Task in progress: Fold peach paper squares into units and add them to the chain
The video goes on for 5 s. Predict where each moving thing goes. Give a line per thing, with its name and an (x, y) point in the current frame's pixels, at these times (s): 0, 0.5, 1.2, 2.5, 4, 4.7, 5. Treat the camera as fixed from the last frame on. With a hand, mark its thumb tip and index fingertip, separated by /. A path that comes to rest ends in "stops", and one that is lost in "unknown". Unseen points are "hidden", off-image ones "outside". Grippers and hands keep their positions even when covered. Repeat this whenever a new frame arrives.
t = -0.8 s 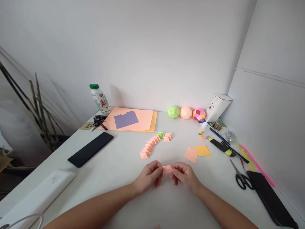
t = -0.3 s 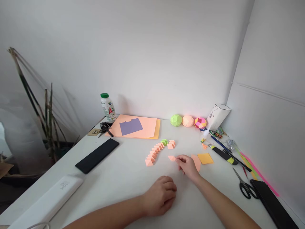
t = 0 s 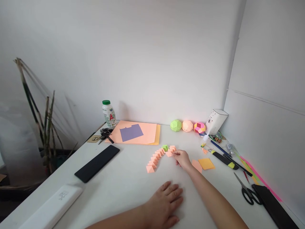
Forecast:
peach paper square: (197, 166) (197, 166) (197, 166) (196, 166) (177, 180) (177, 178) (176, 177)
left hand: (179, 222)/(185, 200) outside/(186, 197) outside/(186, 198) (179, 226)/(187, 198) (174, 183)/(174, 189) stops
right hand: (173, 155)/(172, 156) (174, 155)/(174, 155) (198, 173)/(196, 177) (198, 171)/(196, 177) (175, 188)/(179, 195) (176, 185)/(182, 189) (176, 184)/(181, 189)

